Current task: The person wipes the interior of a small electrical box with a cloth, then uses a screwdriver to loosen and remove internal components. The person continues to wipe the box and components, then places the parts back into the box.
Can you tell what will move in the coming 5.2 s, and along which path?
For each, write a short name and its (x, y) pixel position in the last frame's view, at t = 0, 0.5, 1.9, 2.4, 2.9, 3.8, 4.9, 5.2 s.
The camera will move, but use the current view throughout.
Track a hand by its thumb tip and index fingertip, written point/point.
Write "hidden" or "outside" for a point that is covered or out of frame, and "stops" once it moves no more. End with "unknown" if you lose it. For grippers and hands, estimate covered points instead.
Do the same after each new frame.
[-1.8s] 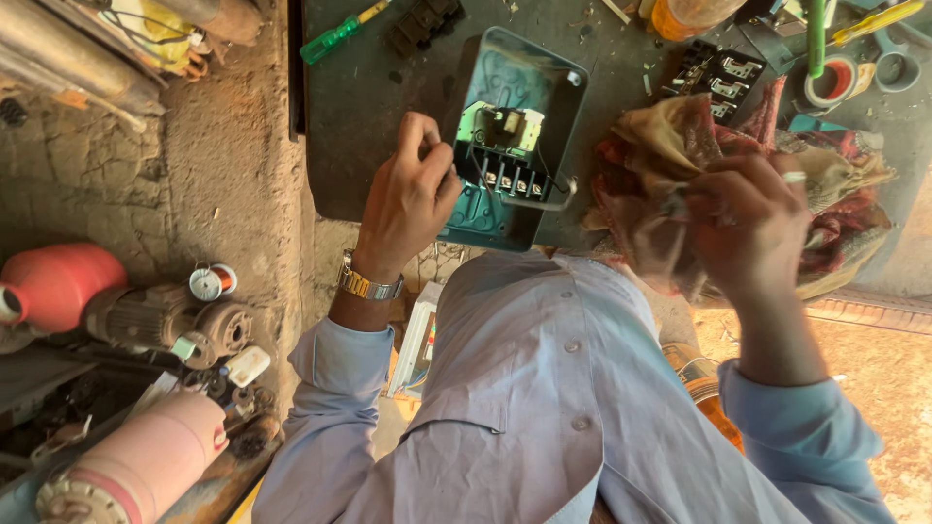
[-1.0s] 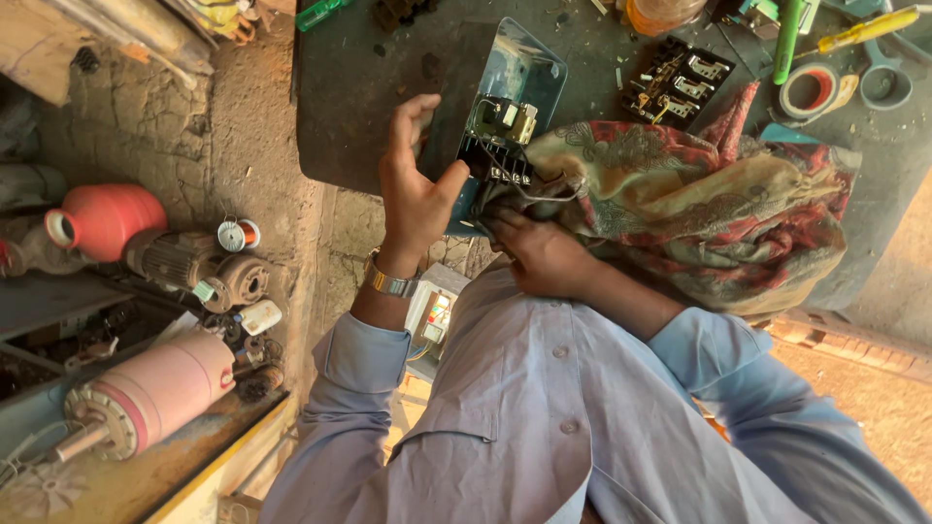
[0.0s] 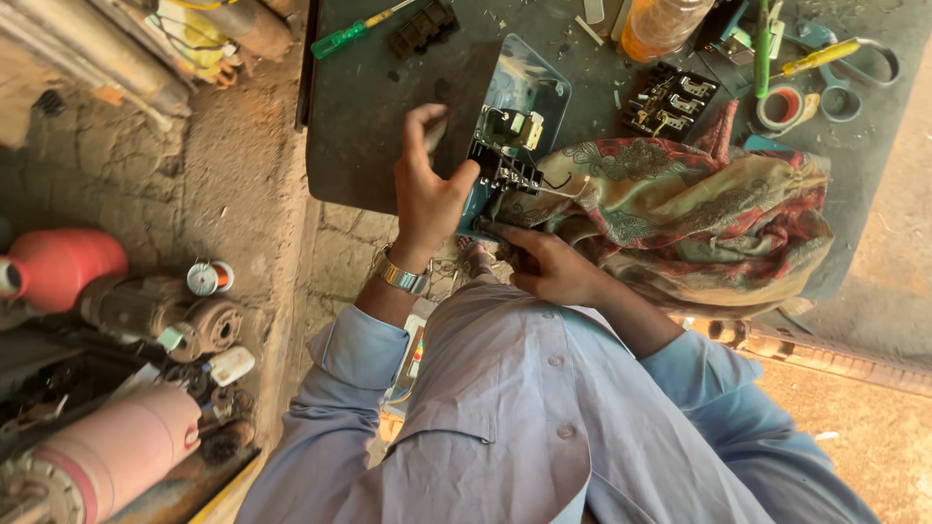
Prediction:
teal metal electrical box: (507, 138) (480, 131) (465, 120) (474, 123) (469, 120) (465, 117) (440, 133) (425, 136)
red and tan patterned cloth: (684, 218) (685, 209) (705, 196) (677, 207) (708, 211) (702, 211) (698, 212) (688, 210)
left hand: (468, 158)/(442, 111) (453, 209)/(424, 153) (378, 133)/(389, 114) (381, 132)/(398, 120) (369, 132)/(375, 127) (458, 152)/(452, 147) (367, 161)/(355, 167) (361, 159)/(333, 117)
right hand: (520, 277)/(495, 232) (496, 247)/(493, 223) (521, 173)/(523, 121) (497, 237)/(470, 218) (632, 172)/(626, 162) (630, 169)/(629, 155) (636, 160)/(647, 140) (626, 156)/(619, 113)

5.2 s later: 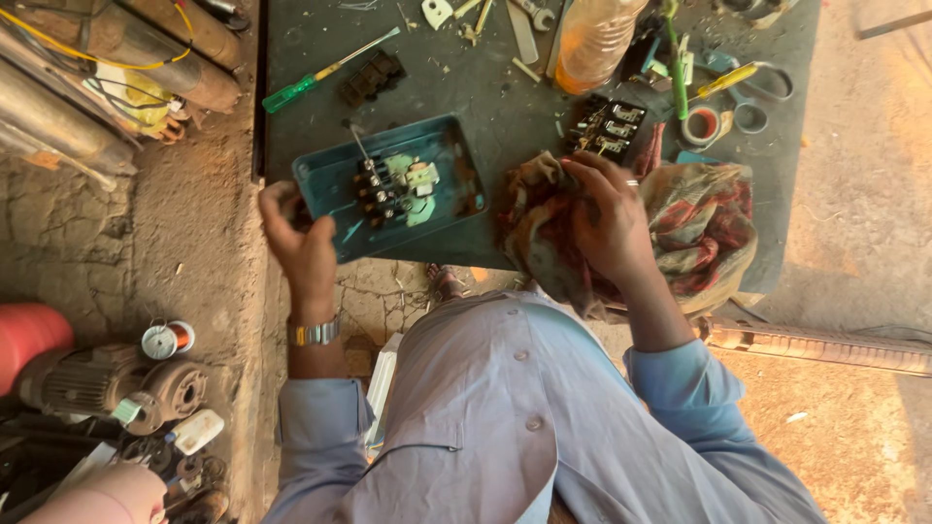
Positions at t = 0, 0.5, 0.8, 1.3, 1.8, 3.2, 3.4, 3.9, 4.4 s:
teal metal electrical box: (390, 188) (366, 199) (374, 184) (384, 180) (405, 185) (432, 176) (430, 177) (430, 175) (422, 180)
yellow screwdriver: (722, 82) (722, 82) (722, 47) (755, 64) (509, 213) (410, 254) (413, 255) (406, 256) (421, 252)
left hand: (329, 218)/(298, 182) (301, 221)/(274, 159) (300, 205)/(281, 138) (310, 194)/(297, 123) (344, 160)/(352, 103) (407, 117)/(390, 118) (405, 121)/(387, 112) (406, 119)/(386, 113) (396, 129)/(388, 121)
right hand: (584, 201)/(573, 164) (739, 56)/(757, 36) (716, 51)/(743, 27) (799, 54)/(792, 49) (505, 216)/(520, 205) (437, 277)/(420, 257) (439, 275)/(421, 257) (434, 279)/(416, 259) (445, 273)/(426, 253)

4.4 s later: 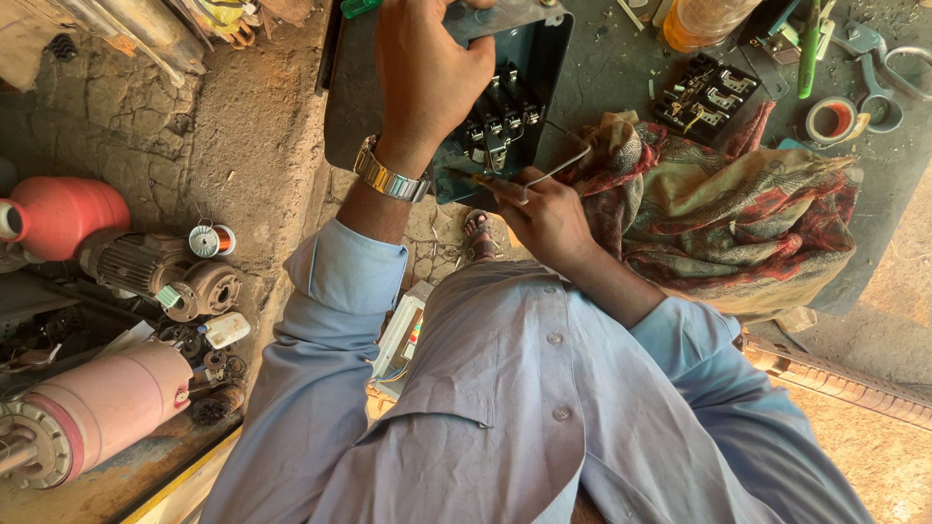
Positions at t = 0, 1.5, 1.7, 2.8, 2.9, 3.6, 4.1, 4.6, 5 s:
yellow screwdriver: (481, 179) (483, 188) (478, 193) (487, 191) (509, 182) (526, 177) (519, 181) (511, 185) (509, 187)
right hand: (503, 203)/(487, 177) (504, 213)/(490, 190) (498, 223)/(482, 199) (503, 222)/(492, 198) (521, 211)/(512, 187) (537, 205)/(531, 182) (527, 209)/(519, 184) (525, 211)/(518, 190) (524, 214)/(516, 193)

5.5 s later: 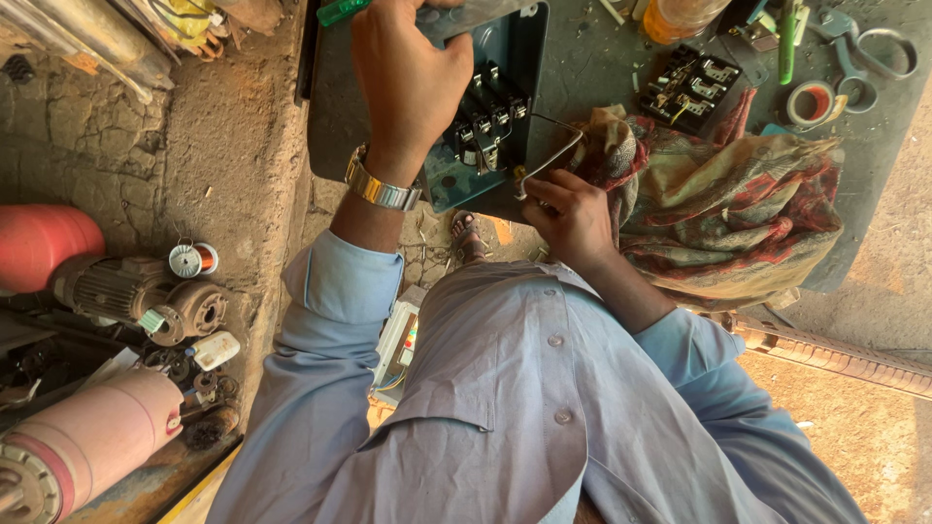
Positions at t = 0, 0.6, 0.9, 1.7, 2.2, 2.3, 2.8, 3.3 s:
teal metal electrical box: (482, 99) (488, 93) (484, 96) (434, 62) (402, 62) (397, 60) (399, 66) (392, 74)
yellow screwdriver: (520, 175) (473, 197) (470, 191) (556, 159) (570, 161) (568, 161) (575, 164) (571, 156)
left hand: (460, 19)/(455, 4) (449, 32)/(449, 11) (446, 42)/(450, 16) (444, 51)/outside (413, 34)/outside (418, 30)/outside (419, 41)/outside (396, 34)/outside
right hand: (526, 202)/(521, 180) (490, 220)/(478, 202) (493, 213)/(481, 196) (578, 179)/(574, 164) (592, 182)/(588, 168) (593, 181)/(588, 169) (595, 182)/(591, 168) (599, 173)/(590, 157)

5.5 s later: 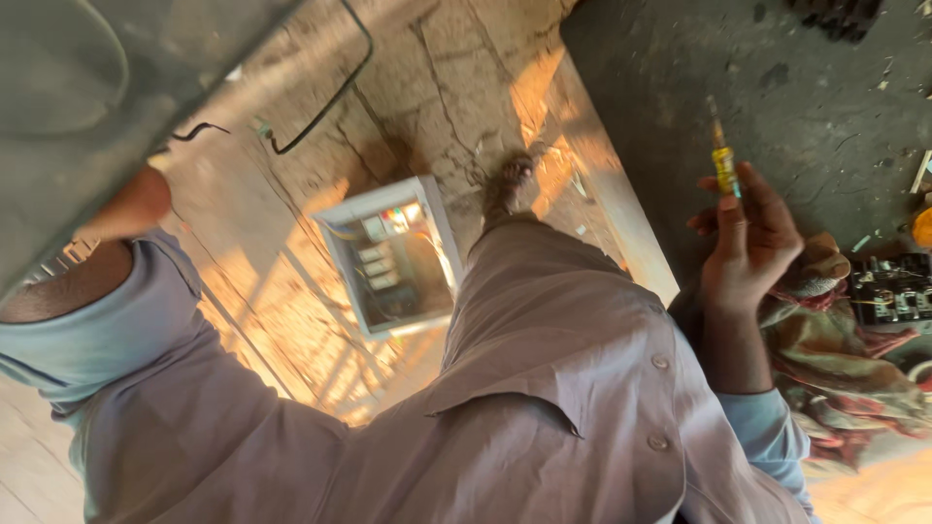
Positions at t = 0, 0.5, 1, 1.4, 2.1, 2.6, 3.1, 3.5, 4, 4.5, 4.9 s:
teal metal electrical box: hidden hidden (305, 114) (427, 256) (728, 204) (745, 213) (725, 271) (726, 276) (732, 301) (742, 295) (708, 241)
red and tan patterned cloth: (830, 357) (830, 357) (830, 357) (830, 357) (830, 357) (770, 467) (720, 418) (721, 417) (705, 394) (718, 437) (709, 437)
yellow screwdriver: (722, 160) (803, 200) (853, 247) (800, 295) (734, 273) (770, 254) stops
right hand: (732, 198)/(742, 170) (806, 233)/(812, 212) (835, 281)/(862, 261) (779, 338)/(813, 319) (723, 322)/(754, 305) (707, 344)/(726, 349) (619, 275)/(636, 254) (620, 279)/(650, 253) (598, 264)/(618, 225) (595, 293)/(622, 263) (587, 286)/(605, 251)

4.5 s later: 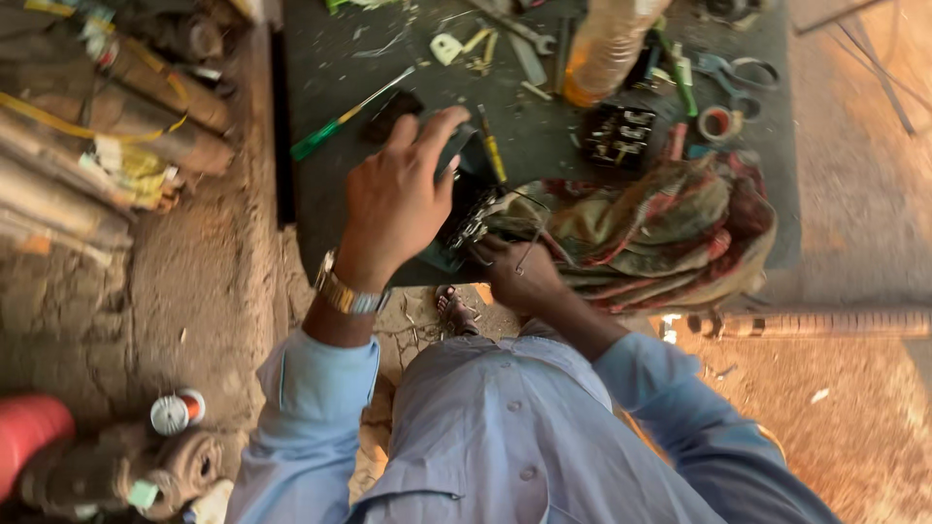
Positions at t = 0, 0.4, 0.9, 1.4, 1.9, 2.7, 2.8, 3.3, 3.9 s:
teal metal electrical box: (459, 201) (432, 198) (420, 190) (401, 187) (408, 196) (421, 185) (422, 184) stops
red and tan patterned cloth: (648, 233) (634, 244) (638, 219) (635, 221) (638, 219) (643, 212) stops
left hand: (451, 167)/(457, 110) (416, 158)/(422, 114) (395, 143)/(391, 103) (366, 151)/(360, 105) (366, 159)/(362, 108) (379, 158)/(375, 104) (381, 155)/(378, 100) (375, 124)/(369, 116) (392, 132)/(374, 137)
right hand: (497, 274)/(479, 242) (480, 280)/(458, 253) (490, 238)/(481, 219) (440, 297)/(440, 246) (478, 272)/(457, 230) (479, 280)/(471, 255) (484, 276)/(465, 255) (490, 265)/(470, 242) (496, 266)/(474, 240)

